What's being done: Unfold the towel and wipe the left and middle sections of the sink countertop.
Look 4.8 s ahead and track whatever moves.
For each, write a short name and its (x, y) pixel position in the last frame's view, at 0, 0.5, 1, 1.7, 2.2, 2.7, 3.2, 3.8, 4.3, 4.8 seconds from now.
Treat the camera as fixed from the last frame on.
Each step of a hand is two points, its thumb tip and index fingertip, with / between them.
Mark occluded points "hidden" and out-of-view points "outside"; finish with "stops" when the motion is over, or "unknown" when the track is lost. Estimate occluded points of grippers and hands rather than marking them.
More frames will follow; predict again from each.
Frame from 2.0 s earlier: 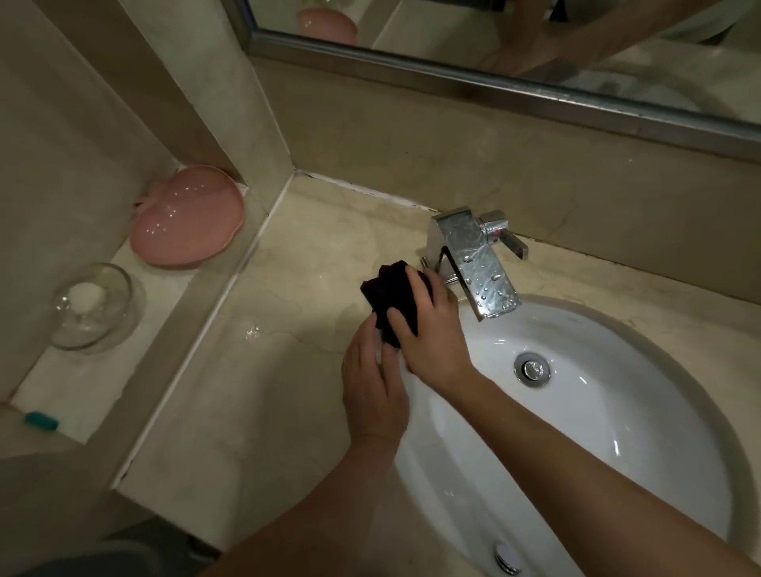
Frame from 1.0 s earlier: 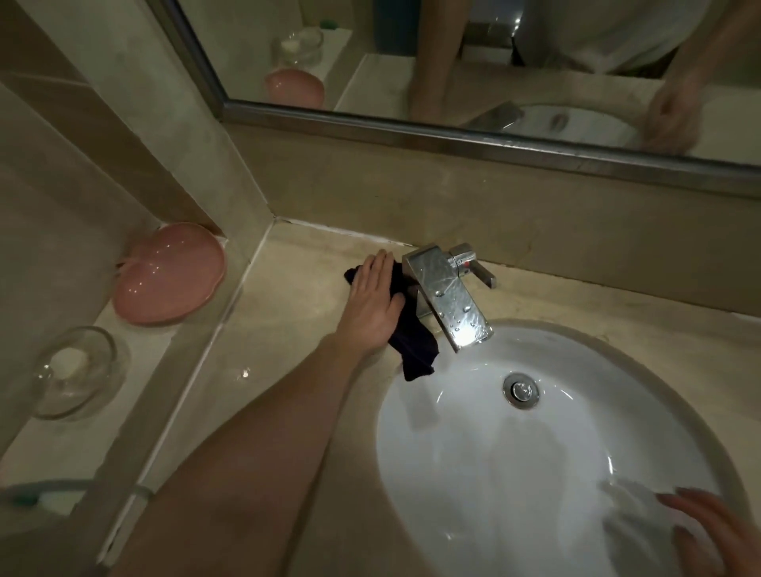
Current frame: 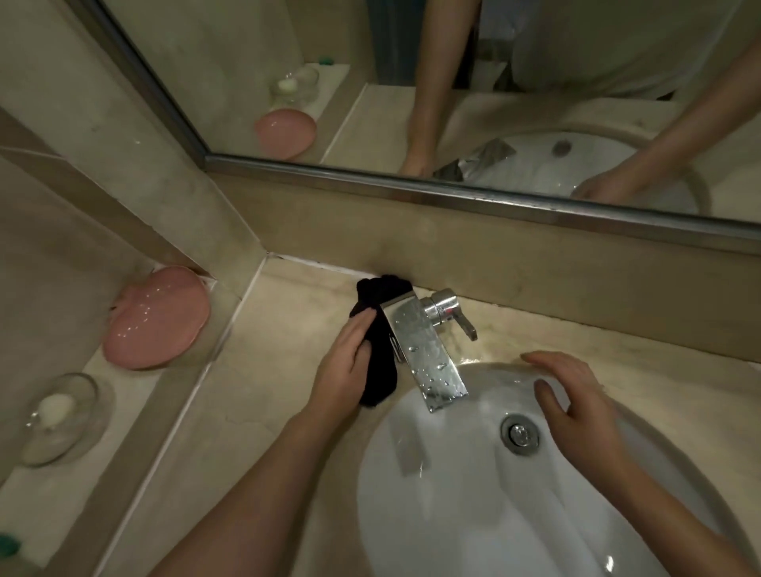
dark navy towel: (378, 333) (386, 325) (397, 317) (483, 316) (485, 341) (333, 424) (303, 349) (360, 350) (236, 411) (310, 444)
left hand: (360, 342)/(370, 312) (398, 278)/(430, 299) (353, 336)/(361, 318) (357, 336)/(363, 318) (355, 339)/(363, 318) (328, 396)/(346, 386) (322, 360)/(318, 329) (374, 384)/(374, 331) (230, 409)/(232, 368) (337, 453)/(343, 409)
right hand: (539, 387)/(521, 361) (458, 330)/(450, 294) (450, 330)/(460, 322) (478, 334)/(489, 320) (477, 372)/(483, 356) (326, 423)/(328, 388) (329, 519)/(366, 495) (325, 519)/(358, 493) (321, 537)/(358, 496) (322, 537)/(357, 499)

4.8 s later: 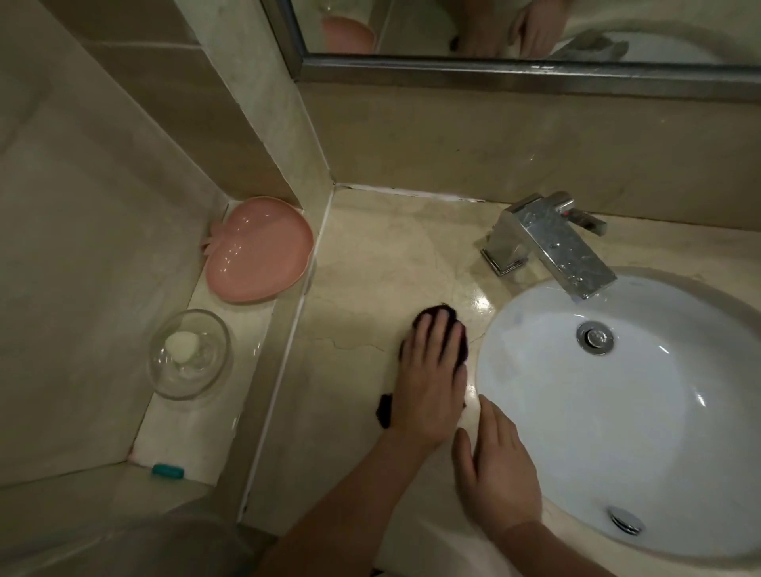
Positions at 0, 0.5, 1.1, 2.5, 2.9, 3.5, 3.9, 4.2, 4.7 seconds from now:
dark navy towel: (428, 357) (311, 425) (499, 447) (532, 473) (560, 514) (514, 570) outside (544, 547) outside
left hand: (460, 361)/(454, 323) (322, 429)/(313, 388) (528, 473)/(526, 437) (556, 504)/(557, 482) (557, 503)/(546, 465) (500, 565)/(496, 527) (510, 534)/(515, 513) (464, 545)/(477, 528) outside/(545, 545)
right hand: (462, 433)/(476, 401) (489, 441)/(490, 409) (560, 482)/(560, 504) (594, 476)/(572, 457) (689, 548)/(692, 511) outside/(497, 531) outside/(526, 546) (519, 576)/(491, 530) outside/(609, 571)

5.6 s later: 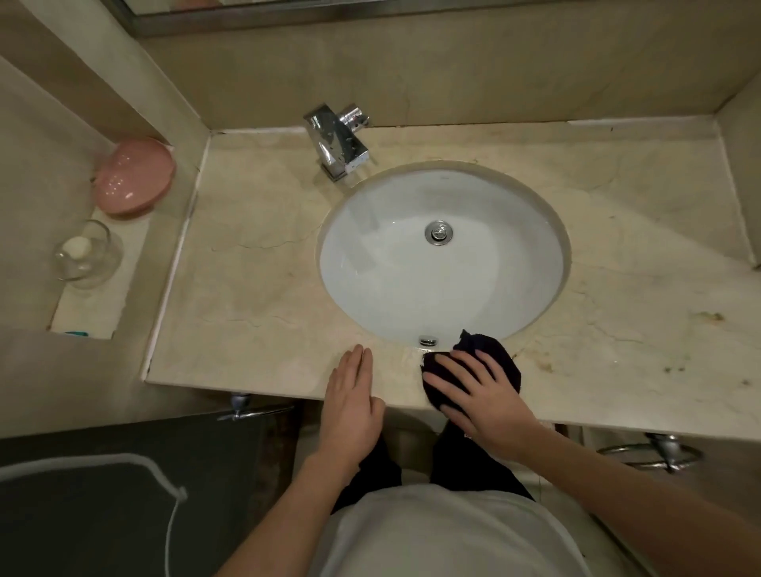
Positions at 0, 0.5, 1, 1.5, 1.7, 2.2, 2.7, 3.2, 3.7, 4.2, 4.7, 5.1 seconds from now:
dark navy towel: (472, 371) (519, 328) (482, 341) (561, 362) (703, 373) (591, 320) (679, 308) (682, 286) (569, 244) (626, 191) (665, 156) (622, 141)
left hand: (369, 394)/(362, 347) (380, 387)/(361, 344) (390, 390)/(363, 347) (453, 374)/(462, 349) (507, 347)/(514, 326) (510, 329)/(517, 327) (515, 321)/(507, 310) (548, 278)/(557, 277) (556, 273)/(557, 285) (554, 270)/(564, 280) (547, 278)/(562, 288) (558, 267)/(563, 287)
right hand: (444, 405)/(429, 373) (513, 328)/(525, 294) (476, 352)/(482, 330) (563, 353)/(576, 332) (731, 355)/(745, 340) (597, 318)/(609, 299) (696, 306)/(709, 285) (672, 296)/(692, 273) (578, 237)/(568, 218) (633, 199)/(639, 179) (686, 144)/(692, 130) (615, 145)/(627, 129)

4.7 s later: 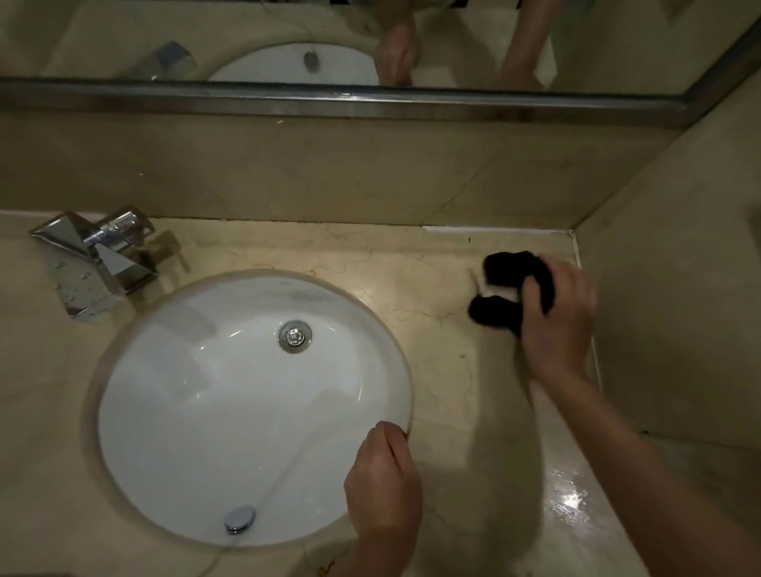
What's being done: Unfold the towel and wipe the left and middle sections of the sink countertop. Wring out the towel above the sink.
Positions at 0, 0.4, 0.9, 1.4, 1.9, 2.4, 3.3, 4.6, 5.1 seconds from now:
dark navy towel: (516, 288) (479, 256) (429, 285) (319, 244) (396, 288) (463, 265) outside outside outside
left hand: (386, 438)/(402, 453) (389, 436)/(402, 455) (389, 434)/(401, 450) (379, 425)/(389, 445) (377, 431)/(392, 446) (392, 435)/(405, 452) outside/(223, 540) outside/(130, 550) outside
right hand: (534, 279)/(543, 260) (472, 261)/(485, 241) (446, 280)/(445, 257) (320, 257)/(314, 238) (417, 279)/(401, 263) (462, 282)/(463, 259) outside/(192, 522) outside outside

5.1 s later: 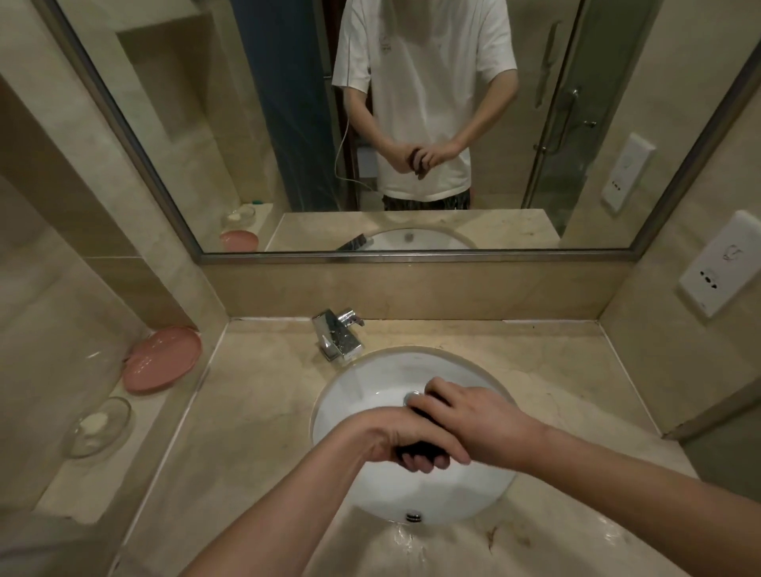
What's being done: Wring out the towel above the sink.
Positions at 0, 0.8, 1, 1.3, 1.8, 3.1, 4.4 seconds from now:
dark navy towel: (419, 450) (410, 427) (413, 444) (406, 413) (396, 364) (422, 398) (421, 445)
left hand: (466, 461)/(451, 453) (452, 445)/(435, 435) (438, 458)/(431, 447) (419, 416)/(417, 409) (420, 382)/(404, 378) (431, 411)/(422, 413) (433, 399)/(428, 404)
right hand: (436, 436)/(413, 406) (421, 393)/(407, 387) (445, 421)/(430, 408) (434, 405)/(430, 406) (457, 390)/(431, 336) (430, 387)/(431, 389) (427, 438)/(430, 418)

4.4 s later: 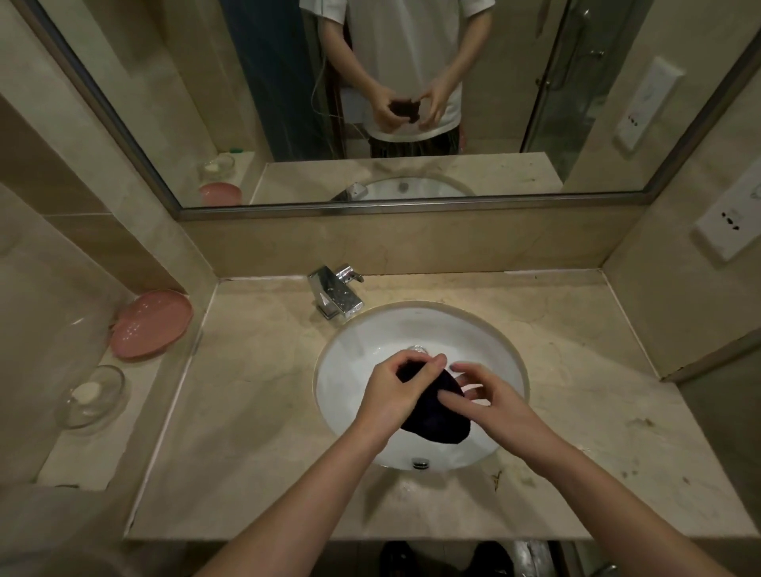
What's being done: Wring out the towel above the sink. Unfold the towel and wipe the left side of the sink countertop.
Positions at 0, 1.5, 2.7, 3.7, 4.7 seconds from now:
dark navy towel: (434, 402) (306, 411) (236, 442) (261, 443) (251, 412)
left hand: (446, 356)/(440, 361) (302, 391)/(303, 401) (197, 419)/(204, 407) (197, 434)/(199, 408) (199, 435)/(201, 420)
right hand: (441, 395)/(442, 374) (329, 348)/(320, 356) (276, 406)/(270, 393) (245, 463)/(221, 447) (231, 434)/(235, 399)

